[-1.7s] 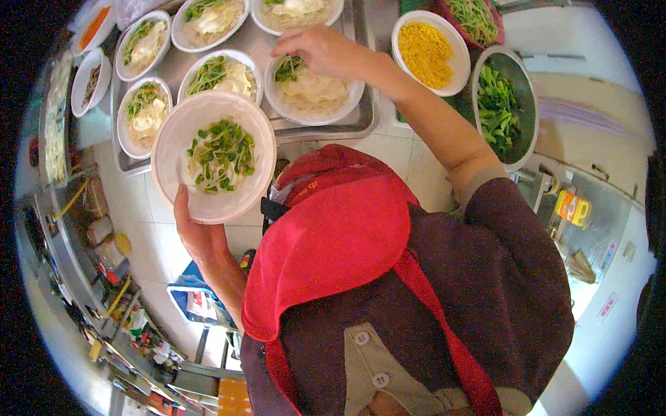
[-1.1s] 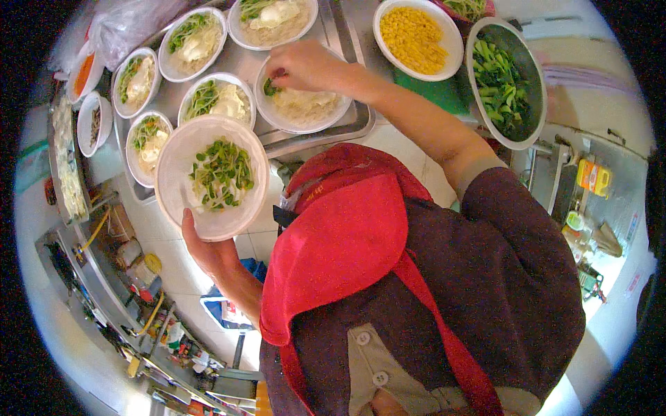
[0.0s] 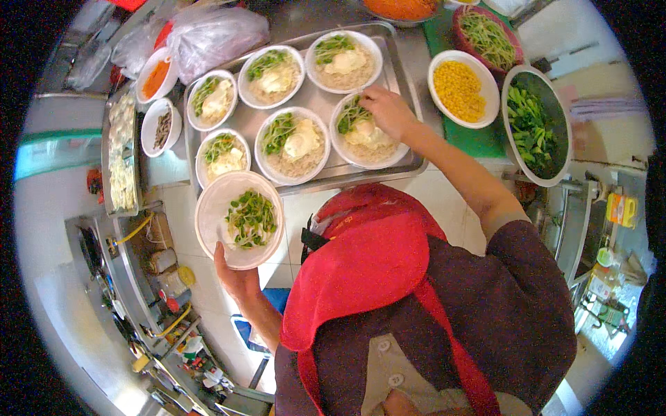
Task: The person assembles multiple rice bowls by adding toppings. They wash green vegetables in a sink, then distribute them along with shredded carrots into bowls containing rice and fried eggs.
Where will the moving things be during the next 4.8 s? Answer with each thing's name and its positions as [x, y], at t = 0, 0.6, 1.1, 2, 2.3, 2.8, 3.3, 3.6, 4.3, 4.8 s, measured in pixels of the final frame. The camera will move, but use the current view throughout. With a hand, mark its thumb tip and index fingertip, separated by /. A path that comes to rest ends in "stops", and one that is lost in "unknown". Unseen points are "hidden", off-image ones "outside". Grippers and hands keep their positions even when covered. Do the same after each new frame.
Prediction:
white bowl of green sprouts: [239, 220] [211, 229] [243, 203] [278, 166] [286, 169] [290, 169] [298, 174] [298, 173] [244, 224] [234, 241]
pinch of green sprouts: hidden hidden hidden [271, 142] [277, 155] [297, 155] [297, 159] [309, 167] [316, 103] [244, 126]
left hand: [218, 245]/[226, 227] [196, 252]/[204, 235] [215, 226]/[225, 209] [239, 177]/[252, 162] [251, 177]/[264, 162] [257, 182]/[268, 167] [263, 188]/[274, 174] [260, 187]/[274, 174] [223, 246]/[232, 231] [217, 266]/[225, 251]
right hand: [371, 112]/[365, 103] [373, 103]/[367, 98] [309, 121]/[307, 115] [262, 156]/[264, 141] [274, 160]/[267, 148] [308, 169]/[310, 157] [307, 181]/[307, 177] [312, 173]/[305, 162] [326, 103]/[322, 95] [246, 131]/[246, 127]

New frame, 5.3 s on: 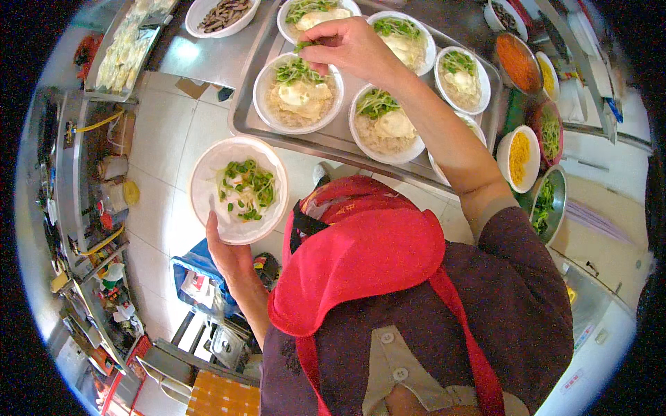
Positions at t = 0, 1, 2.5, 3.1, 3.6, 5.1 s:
white bowl of green sprouts: [250, 187] [230, 185] [226, 179] [228, 179] [224, 188] [256, 225]
pinch of green sprouts: [305, 47] [299, 62] [299, 60] [296, 70] [296, 70] hidden
right hand: [304, 55]/[299, 49] [309, 64]/[299, 57] [312, 57]/[305, 53] [312, 60]/[308, 58] [277, 49]/[275, 48] [255, 293]/[251, 277]

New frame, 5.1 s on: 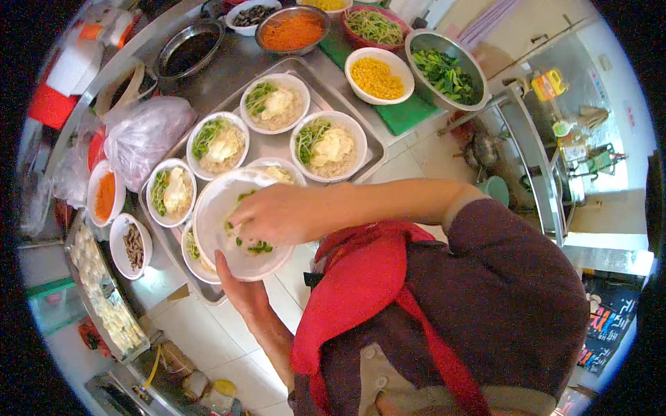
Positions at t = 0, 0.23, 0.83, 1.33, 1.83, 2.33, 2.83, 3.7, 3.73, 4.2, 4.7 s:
white bowl of green sprouts: [246, 224] [231, 120] [279, 38] [323, 50] [299, 84] [260, 146] [255, 160] [231, 55] [229, 57] [230, 59] [231, 62]
pinch of green sprouts: hidden hidden hidden [304, 73] [293, 43] [268, 62] [256, 90] [263, 85] stops
left hand: [216, 254]/[223, 236] [185, 147]/[194, 141] [232, 56]/[237, 64] [285, 67]/[273, 79] [259, 113]/[259, 121] [230, 195]/[231, 197] [230, 207]/[233, 208] [202, 73]/[207, 80] [203, 71]/[208, 80] [206, 76]/[205, 87] [105, 182]/[110, 185]
right hand: [260, 242]/[251, 235] [350, 136]/[341, 129] [389, 70]/[384, 66] [305, 76]/[300, 70] [303, 42]/[296, 43] [271, 59]/[267, 58] [261, 87]/[256, 86] [359, 89]/[356, 87] [368, 93]/[364, 92] [377, 106]/[372, 106] [357, 133]/[353, 134]

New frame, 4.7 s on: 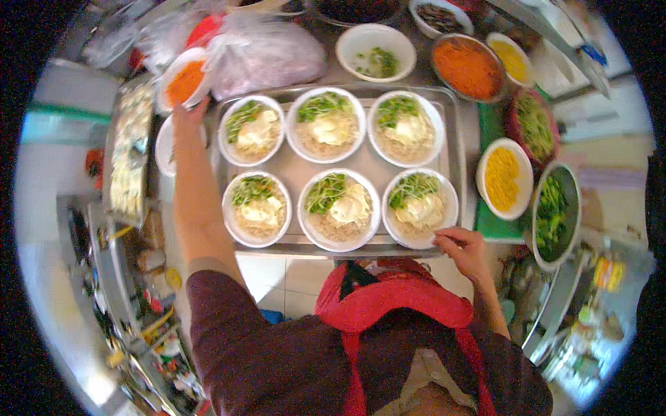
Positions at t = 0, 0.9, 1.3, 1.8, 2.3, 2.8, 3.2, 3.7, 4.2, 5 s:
white bowl of shredded carrots: [185, 81] [227, 159] [311, 267] [319, 265] [314, 264] [274, 269] [213, 254] [177, 241] [182, 236] [183, 238]
pinch of shredded carrots: hidden hidden hidden [324, 246] [323, 236] [286, 239] [221, 230] [239, 124] [249, 139] [248, 140]
left hand: [180, 91]/[186, 92] [225, 189]/[227, 160] [296, 269]/[296, 233] [307, 269]/[308, 238] [311, 267]/[308, 238] [288, 281]/[282, 250] [235, 271]/[233, 243] [195, 267]/[196, 245] stops
right hand: [442, 239]/[439, 235] [340, 246]/[331, 219] [307, 241]/[289, 204] [328, 248]/[315, 230] [324, 243]/[319, 224] [293, 244]/[280, 230] [224, 231]/[219, 218] [239, 126]/[245, 115] [261, 145]/[262, 140] [260, 145]/[261, 141]

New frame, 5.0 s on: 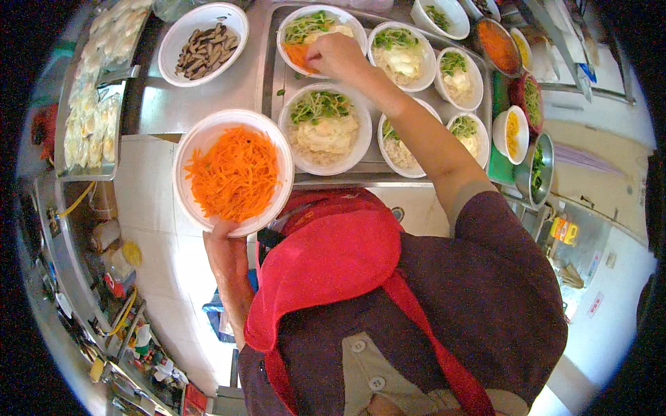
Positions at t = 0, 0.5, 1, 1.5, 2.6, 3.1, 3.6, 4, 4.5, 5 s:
white bowl of shredded carrots: [233, 173] [255, 158] [281, 158] [286, 166] [220, 208] [217, 201] [220, 196] [220, 199] [249, 183] [273, 177]
pinch of shredded carrots: hidden [263, 143] [290, 139] [298, 144] [297, 131] [295, 134] [295, 135] [295, 134] hidden hidden
pinch of shredded carrots: hidden hidden hidden hidden hidden hidden hidden hidden [259, 176] [292, 167]
left hand: [234, 224]/[223, 194] [252, 210]/[242, 179] [278, 208]/[270, 182] [287, 212]/[283, 187] [233, 249]/[223, 225] [229, 244]/[218, 219] [229, 240]/[221, 215] [228, 242]/[214, 214] [246, 233]/[231, 201] [267, 227]/[256, 193]
right hand: [313, 63]/[312, 60] [264, 158]/[248, 133] [292, 152]/[281, 138] [304, 158]/[297, 142] [303, 133]/[304, 125] [290, 123]/[291, 117] [290, 124]/[291, 121] [299, 132]/[296, 127] [266, 185]/[259, 162] [300, 176]/[291, 154]

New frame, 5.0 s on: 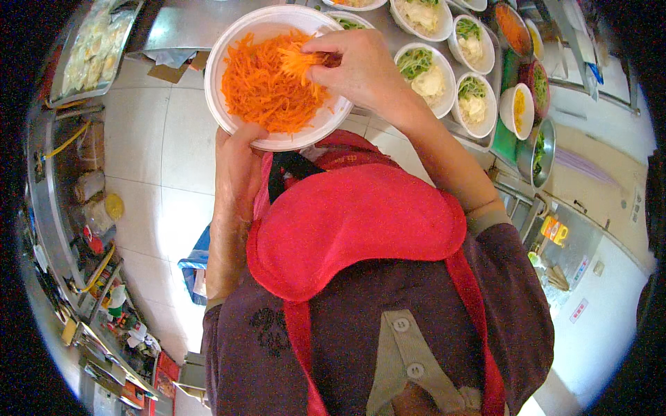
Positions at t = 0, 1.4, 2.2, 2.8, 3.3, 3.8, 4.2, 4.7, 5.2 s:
white bowl of shredded carrots: [280, 78] [264, 101] [279, 98] [415, 99] [441, 105] [441, 103] [448, 96] [432, 87] [366, 67]
pinch of shredded carrots: [304, 62] [398, 81] [403, 86] hidden hidden hidden hidden hidden [415, 96]
pinch of shredded carrots: hidden hidden hidden hidden hidden [452, 95] [438, 94] [460, 80] [470, 40]
left hand: [263, 128]/[256, 96] [266, 155]/[250, 128] [281, 156]/[259, 123] [409, 135]/[391, 107] [435, 141]/[419, 111] [433, 136]/[417, 109] [435, 123]/[422, 98] [418, 116]/[403, 89] [364, 112]/[339, 80]
right hand: [311, 70]/[305, 51] [398, 83]/[402, 81] [405, 85]/[403, 75] [401, 122]/[397, 93] [424, 120]/[421, 106] [456, 102]/[448, 83] [437, 100]/[439, 81] [459, 84]/[458, 66] [467, 38]/[469, 35]

